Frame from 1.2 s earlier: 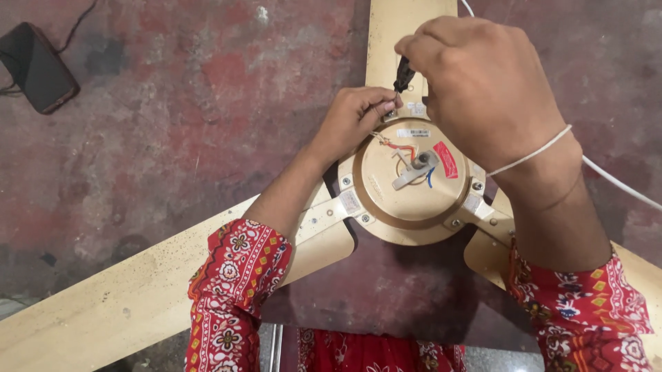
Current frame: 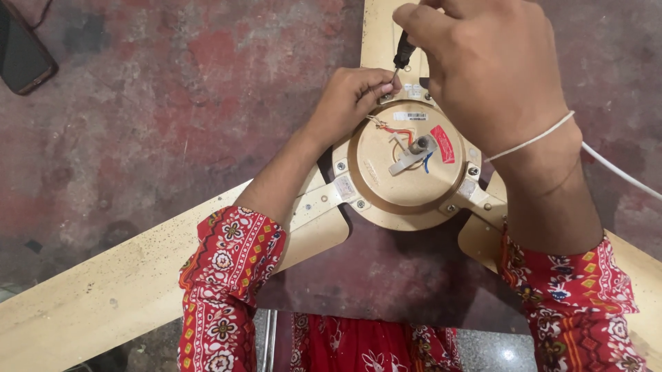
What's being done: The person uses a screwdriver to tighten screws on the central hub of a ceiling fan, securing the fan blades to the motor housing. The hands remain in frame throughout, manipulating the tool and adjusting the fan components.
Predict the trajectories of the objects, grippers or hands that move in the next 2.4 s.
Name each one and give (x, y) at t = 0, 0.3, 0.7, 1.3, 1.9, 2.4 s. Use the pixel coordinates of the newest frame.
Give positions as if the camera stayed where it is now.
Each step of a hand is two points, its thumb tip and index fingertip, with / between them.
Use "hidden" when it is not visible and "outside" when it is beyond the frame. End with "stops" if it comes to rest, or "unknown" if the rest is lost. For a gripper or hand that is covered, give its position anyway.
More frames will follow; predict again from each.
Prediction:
black-handled screwdriver: (403, 52) (411, 49) (409, 51) (413, 62) (421, 50) (416, 60)
right hand: (441, 43)/(420, 26) (453, 37)/(427, 18) (444, 33)/(428, 32) (412, 35)/(445, 43) (456, 51)/(428, 24) (459, 61)/(425, 43)

